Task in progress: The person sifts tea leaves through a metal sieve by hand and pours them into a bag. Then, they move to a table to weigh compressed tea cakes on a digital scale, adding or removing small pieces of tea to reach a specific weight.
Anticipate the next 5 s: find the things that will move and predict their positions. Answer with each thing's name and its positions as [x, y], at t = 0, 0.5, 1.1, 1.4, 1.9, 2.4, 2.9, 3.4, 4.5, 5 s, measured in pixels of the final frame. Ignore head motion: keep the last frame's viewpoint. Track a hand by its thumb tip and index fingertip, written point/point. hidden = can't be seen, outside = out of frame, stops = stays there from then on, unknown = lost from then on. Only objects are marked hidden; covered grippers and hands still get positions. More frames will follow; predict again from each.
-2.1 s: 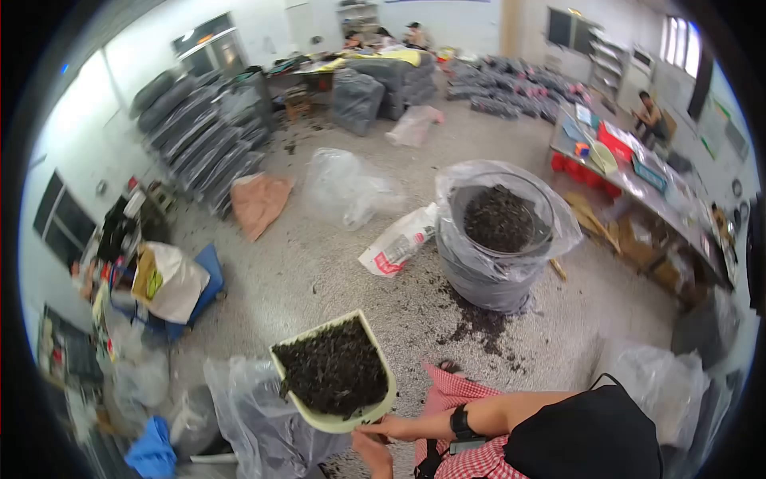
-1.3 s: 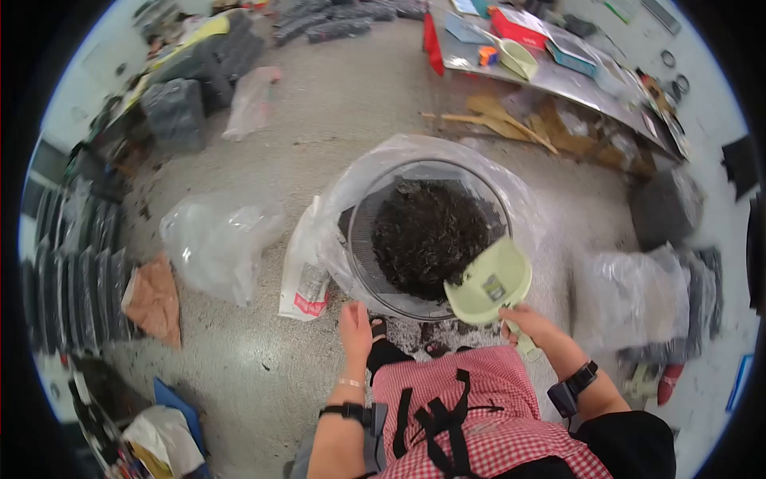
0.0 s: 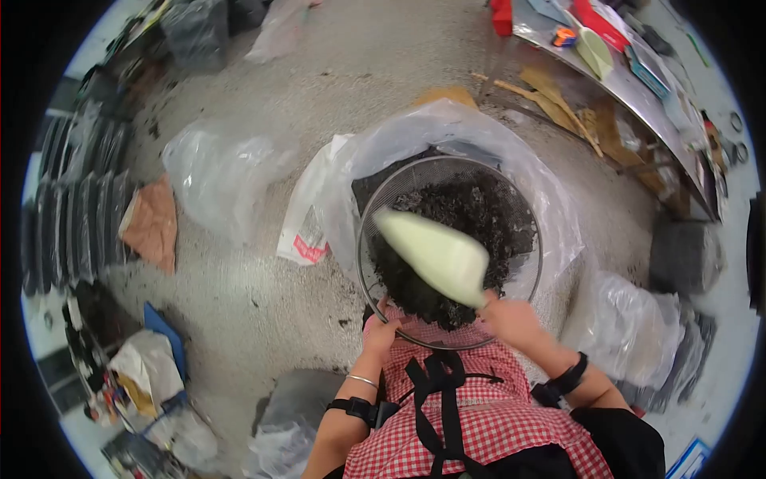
pale green plastic dustpan: [437, 256] [541, 184] [533, 182] stops
round metal mesh sieve: [449, 251] [446, 286] [441, 277] [435, 278] [434, 274] [438, 271] [440, 263] [436, 244] stops
pile of dark tea leaves: [452, 245] [442, 284] [440, 276] [435, 276] [435, 273] [436, 268] [437, 256] [431, 239] stops
left hand: [400, 324]/[383, 298] [435, 372]/[409, 353] [440, 364]/[416, 344] [433, 362]/[409, 342] [434, 359]/[409, 340] [429, 363]/[403, 347] [437, 355]/[413, 336] [418, 338]/[394, 312] [402, 325]/[382, 305] [402, 330]/[385, 315]
right hand: [480, 311]/[491, 302] [554, 229]/[557, 240] [541, 231]/[551, 216] [456, 327]/[448, 321] [445, 322]/[444, 317] [477, 150]/[477, 147] [420, 294]/[423, 257] [412, 270]/[404, 238] [449, 267]/[453, 246] [450, 295]/[434, 276]

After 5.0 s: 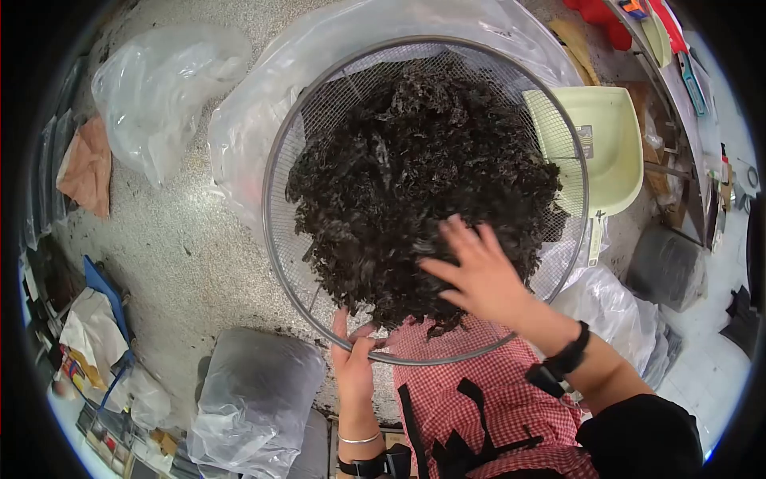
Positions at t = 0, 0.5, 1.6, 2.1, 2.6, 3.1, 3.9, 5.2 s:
pile of dark tea leaves: [419, 195] [424, 198] [422, 211] [425, 214] [428, 219] [427, 219] [434, 221] [427, 221]
left hand: [363, 341]/[337, 309] [364, 339]/[340, 303] [380, 361]/[351, 328] [378, 357]/[351, 325] [389, 359]/[363, 321] [393, 356]/[362, 327] [390, 355]/[361, 326] [388, 351]/[363, 318]
right hand: [446, 295]/[425, 261] [410, 155]/[410, 147] [390, 300]/[366, 273] [396, 231]/[379, 183] [430, 188]/[423, 136] [519, 226]/[528, 177] [420, 186]/[435, 143] [518, 311]/[530, 276]

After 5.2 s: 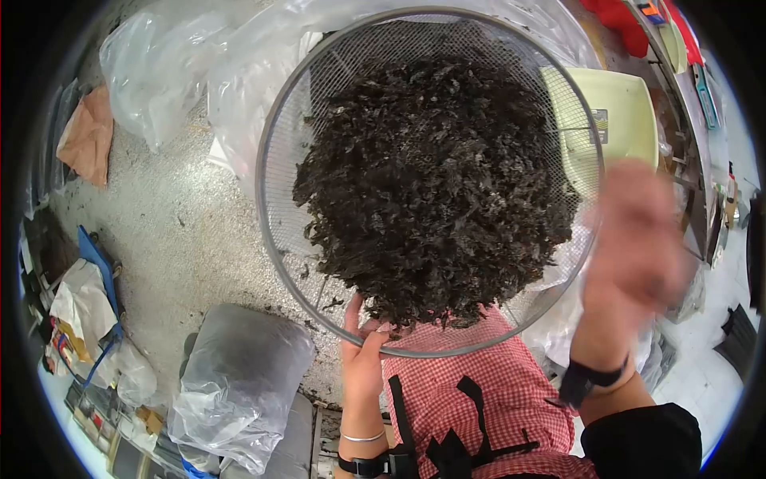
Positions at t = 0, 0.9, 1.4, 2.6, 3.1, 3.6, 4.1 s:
round metal mesh sieve: [430, 182] [428, 179] [428, 181] [436, 180] [442, 130] [432, 149] [432, 150]
pile of dark tea leaves: [433, 192] [432, 189] [433, 188] [445, 184] [445, 133] [439, 148] [445, 156]
left hand: [380, 332]/[355, 294] [379, 335]/[352, 300] [376, 339]/[348, 300] [388, 338]/[353, 292] [385, 324]/[337, 252] [370, 323]/[341, 258] [401, 321]/[355, 277]
right hand: [548, 278]/[570, 228] outside [433, 291]/[432, 279] [473, 262]/[454, 233] [438, 258]/[436, 180] [443, 243]/[437, 181] [469, 198]/[491, 136]

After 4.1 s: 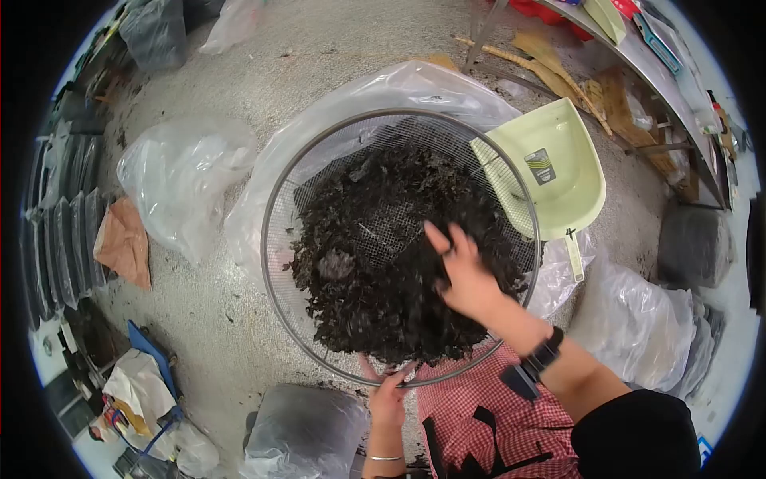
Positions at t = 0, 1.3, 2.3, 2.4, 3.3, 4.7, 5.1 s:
round metal mesh sieve: [401, 247] [391, 263] [384, 275] [384, 277] [388, 283] [383, 250] [399, 249]
pile of dark tea leaves: [405, 254] [385, 270] [379, 283] [378, 285] [378, 293] [375, 253] [395, 254]
left hand: [401, 378]/[366, 351] [400, 431]/[342, 383] [391, 417]/[346, 386] [390, 416]/[347, 386] [397, 429]/[353, 396] [399, 391]/[347, 364] [404, 388]/[382, 367]
right hand: [428, 282]/[430, 231] [378, 177]/[388, 170] [416, 243]/[386, 235] [406, 262]/[385, 252] [377, 207]/[383, 203] [417, 263]/[399, 202] [401, 250]/[400, 194]

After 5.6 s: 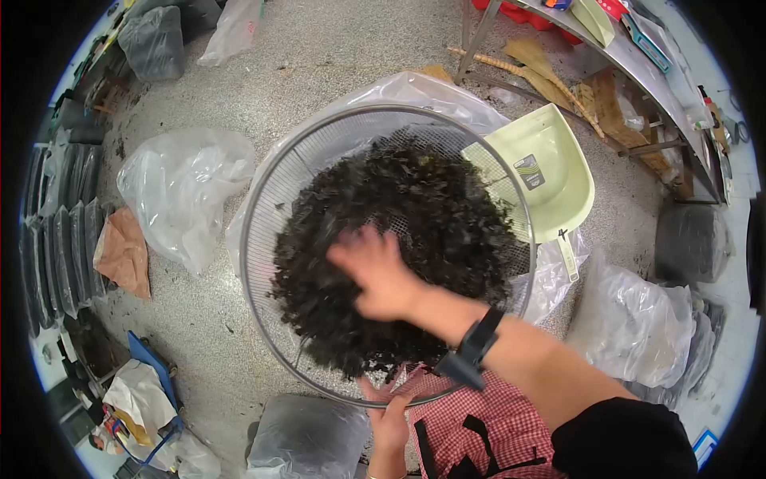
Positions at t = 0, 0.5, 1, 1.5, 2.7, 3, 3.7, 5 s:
round metal mesh sieve: [388, 255] [377, 249] [382, 255] [409, 257] [404, 270] [401, 275] [393, 261] [373, 267]
pile of dark tea leaves: [389, 253] [383, 254] [384, 247] [406, 269] [399, 257] [403, 262] [390, 247] [383, 249]
left hand: [405, 393]/[360, 367] [392, 391]/[371, 364] [389, 389]/[339, 356] [428, 387]/[422, 369] [395, 402]/[355, 365] [394, 403]/[347, 366] [414, 402]/[355, 372] [403, 401]/[347, 374]
right hand: [363, 293]/[336, 248] [331, 318]/[328, 277] [363, 344]/[346, 309] [438, 306]/[439, 247] [386, 284]/[377, 248] [388, 315]/[365, 284] [411, 263]/[435, 221] [379, 322]/[367, 291]

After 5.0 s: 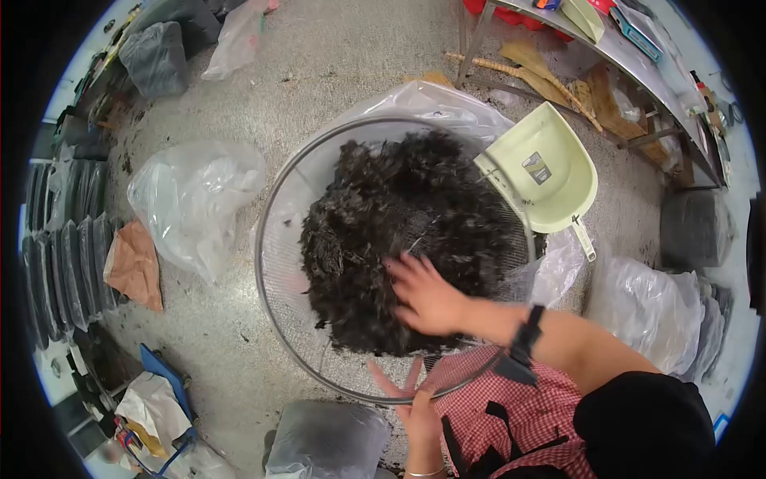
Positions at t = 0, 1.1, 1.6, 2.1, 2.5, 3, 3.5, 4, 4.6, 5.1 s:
round metal mesh sieve: [395, 260] [409, 249] [399, 255] [394, 267] [421, 272] [449, 236] [491, 216] [435, 256] [521, 177] [310, 418]
pile of dark tea leaves: [403, 243] [400, 237] [396, 240] [395, 256] [431, 264] [464, 232] [451, 239] [460, 245] [510, 191] [324, 420]
left hand: [429, 386]/[372, 365] [422, 382]/[371, 359] [420, 385]/[367, 359] [403, 401]/[353, 369] [370, 364]/[354, 341] [397, 339]/[368, 318] [422, 343]/[398, 327] [387, 356]/[357, 348] [384, 440]/[371, 414] outside
right hand: [402, 313]/[389, 284] [414, 284]/[406, 261] [438, 277]/[409, 248] [498, 198]/[492, 180] [548, 237]/[532, 213] [571, 235]/[565, 215] [590, 214]/[581, 196] [567, 256]/[561, 230] [621, 245]/[615, 215] [446, 409]/[427, 379]

